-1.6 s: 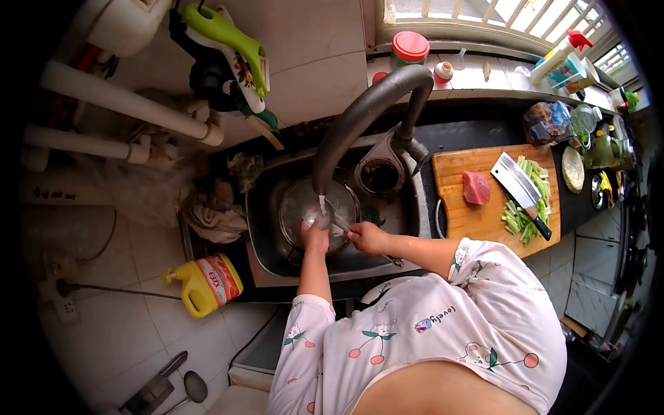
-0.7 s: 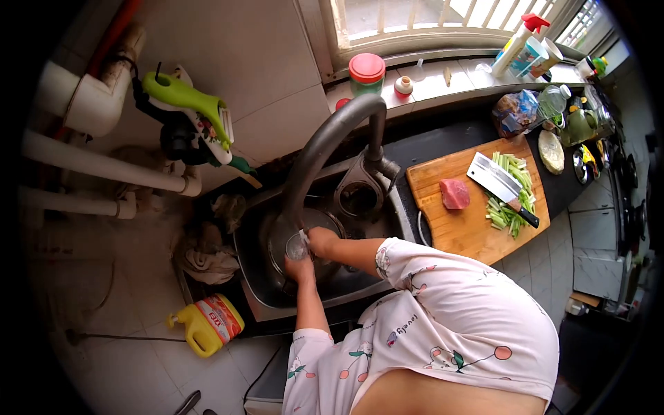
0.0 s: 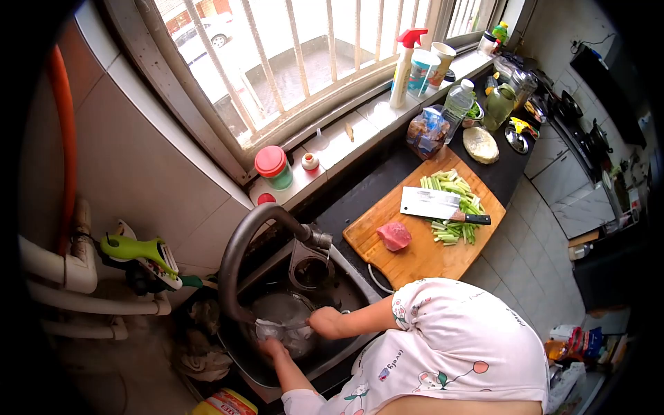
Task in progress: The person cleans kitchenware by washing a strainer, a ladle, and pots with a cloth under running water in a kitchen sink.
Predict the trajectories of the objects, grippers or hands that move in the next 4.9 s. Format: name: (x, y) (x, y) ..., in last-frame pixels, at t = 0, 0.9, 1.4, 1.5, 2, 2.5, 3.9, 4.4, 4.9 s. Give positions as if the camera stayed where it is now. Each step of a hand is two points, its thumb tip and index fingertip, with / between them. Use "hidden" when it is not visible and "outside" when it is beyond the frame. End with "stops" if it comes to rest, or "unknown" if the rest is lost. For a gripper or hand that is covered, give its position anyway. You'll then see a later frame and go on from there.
steel ladle: (282, 329) (286, 334) (289, 328) (295, 330) (293, 325) (284, 331) (409, 217) (405, 220) (405, 220)
white dishcloth: (270, 330) hidden hidden hidden hidden hidden (299, 337) stops
left hand: (267, 333)/(262, 331) (261, 320)/(269, 318) (263, 321)/(265, 318) (264, 318)/(278, 314) (271, 326)/(271, 325) (282, 324)/(284, 320) (268, 349)/(260, 350) (277, 350)/(275, 351) (282, 354)/(282, 354)
right hand: (318, 327)/(314, 327) (318, 337)/(315, 339) (316, 338)/(314, 338) (324, 341)/(322, 340) (323, 327)/(322, 324) (321, 331)/(310, 326) (435, 250)/(430, 238) (359, 313)/(344, 308) (310, 336)/(299, 327)

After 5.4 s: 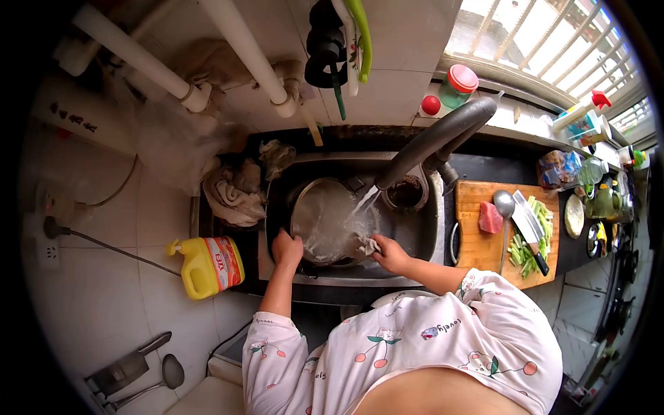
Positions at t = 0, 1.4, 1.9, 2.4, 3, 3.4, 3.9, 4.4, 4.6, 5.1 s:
steel pot with wire handles: (329, 221) (315, 224) (316, 231) (348, 233) (352, 227) (343, 229) (351, 231) (340, 227) stops
white dishcloth: (365, 245) (394, 254) (396, 255) (361, 241) (314, 222) (314, 229) (314, 237) (327, 263) (364, 260) (322, 220)
left hand: (295, 236)/(284, 227) (288, 251)/(275, 230) (289, 258)/(276, 241) (320, 262)/(306, 244) (328, 262)/(322, 247) (316, 259)/(308, 244) (319, 250)/(316, 242) (304, 244)/(304, 240) (303, 253)/(298, 239) (305, 247)/(302, 233)
right hand: (373, 255)/(369, 244) (399, 263)/(396, 252) (401, 265)/(398, 254) (375, 263)/(371, 240) (328, 248)/(319, 230) (363, 232)/(360, 227) (329, 217)/(327, 208) (332, 269)/(324, 261) (369, 260)/(360, 256) (329, 223)/(320, 220)

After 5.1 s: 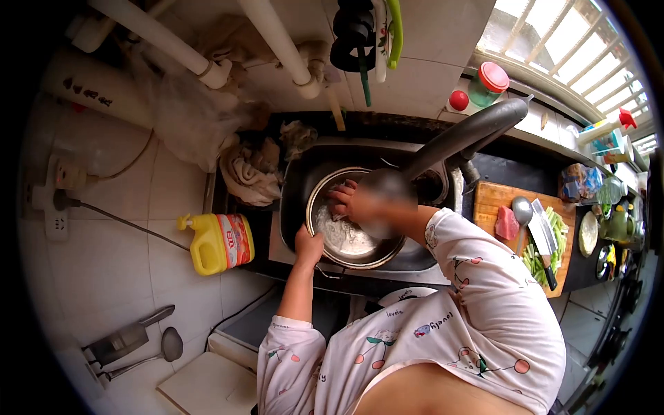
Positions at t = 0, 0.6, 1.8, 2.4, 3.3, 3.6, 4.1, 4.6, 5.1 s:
steel pot with wire handles: (356, 218) (338, 207) (325, 203) (305, 215) (298, 200) (298, 191) (313, 198) (349, 205) (359, 223)
white dishcloth: (338, 206) hidden (388, 228) (387, 221) (378, 250) (376, 251) (358, 239) hidden hidden
shallow steel basin: hidden hidden (357, 221) (359, 216) (338, 253) (332, 250) (347, 217) (333, 206) (313, 191)
left hand: (318, 232)/(316, 218) (302, 218)/(297, 203) (289, 235)/(283, 212) (274, 254)/(254, 231) (262, 245)/(241, 225) (261, 237)/(239, 214) (275, 235)/(259, 211) (315, 228)/(310, 214) (322, 246)/(319, 236)
right hand: (345, 210)/(336, 206) (375, 224)/(370, 218) (389, 240)/(384, 228) (384, 226)/(393, 218) (365, 245)/(366, 247) (362, 245)/(362, 250) (356, 243)/(366, 230) (392, 212)/(389, 207) (416, 217)/(409, 209)

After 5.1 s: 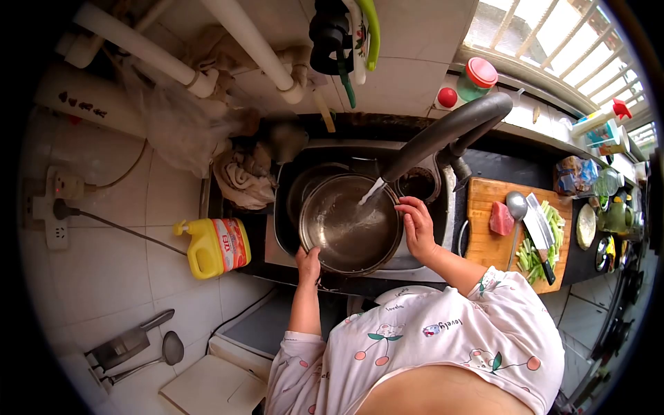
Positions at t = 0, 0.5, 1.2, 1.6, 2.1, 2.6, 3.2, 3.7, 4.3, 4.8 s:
steel pot with wire handles: (351, 223) (356, 210) (349, 200) (335, 200) (333, 214) (358, 206) (362, 206) (375, 204) (361, 217) (346, 225)
left hand: (316, 247)/(313, 237) (322, 233)/(317, 219) (318, 220)/(305, 205) (305, 225)/(295, 211) (304, 244)/(302, 236) (353, 221)/(341, 201) (393, 234)/(392, 232) (343, 234)/(335, 209) (357, 252)/(334, 244) (318, 246)/(310, 231)
right hand: (406, 215)/(399, 208) (335, 217)/(342, 185) (343, 225)/(344, 228) (362, 247)/(354, 236) (384, 214)/(395, 188) (395, 211)/(405, 182) (398, 211)/(407, 188) (410, 217)/(415, 194) (382, 247)/(378, 238) (356, 235)/(353, 231)

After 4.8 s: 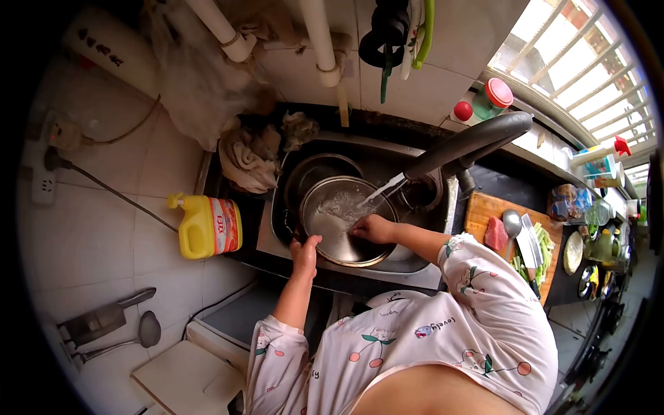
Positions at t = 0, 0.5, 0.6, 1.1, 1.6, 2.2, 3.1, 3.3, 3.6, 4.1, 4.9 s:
steel pot with wire handles: (348, 221) (349, 223) (346, 222) (335, 217) (345, 213) (336, 209) (358, 224) (359, 224) (363, 223) (356, 220) (350, 231)
left hand: (318, 238)/(311, 223) (314, 232)/(311, 221) (311, 230)/(307, 221) (302, 228)/(295, 211) (316, 225)/(304, 205) (300, 222)/(293, 211) (321, 239)/(316, 226) (323, 238)/(318, 226) (324, 233)/(319, 221) (319, 236)/(315, 222) (303, 226)/(308, 225)
right hand: (355, 232)/(352, 229) (337, 204)/(322, 193) (345, 199)/(330, 187) (380, 222)/(378, 211) (352, 226)/(355, 229) (361, 243)/(371, 240) (359, 206)/(358, 199) (334, 213)/(329, 209) (315, 216)/(322, 194) (328, 241)/(317, 231) (405, 217)/(396, 209)

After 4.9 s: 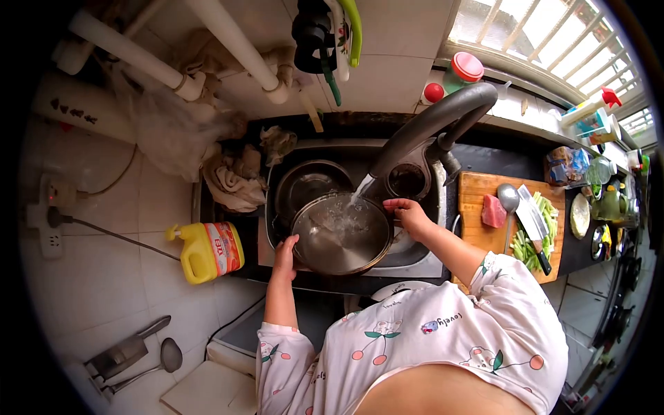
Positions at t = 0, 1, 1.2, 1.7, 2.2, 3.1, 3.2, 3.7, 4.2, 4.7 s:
steel pot with wire handles: (341, 233) (326, 237) (339, 226) (364, 221) (339, 226) (349, 209) (345, 210) (322, 197) stops
left hand: (295, 236)/(300, 234) (287, 196)/(282, 220) (291, 218)/(291, 213) (322, 234)/(321, 224) (302, 249)/(298, 234) (312, 222)/(313, 217) (308, 231)/(309, 225) (297, 229)/(287, 218) (300, 218)/(289, 211) (294, 219)/(293, 215)
right hand: (394, 210)/(384, 204) (379, 245)/(369, 239) (399, 219)/(389, 208) (425, 206)/(411, 192) (393, 204)/(380, 195) (402, 190)/(390, 180) (397, 183)/(388, 175) (352, 176)/(346, 167) (341, 192)/(339, 193) (303, 230)/(294, 226)

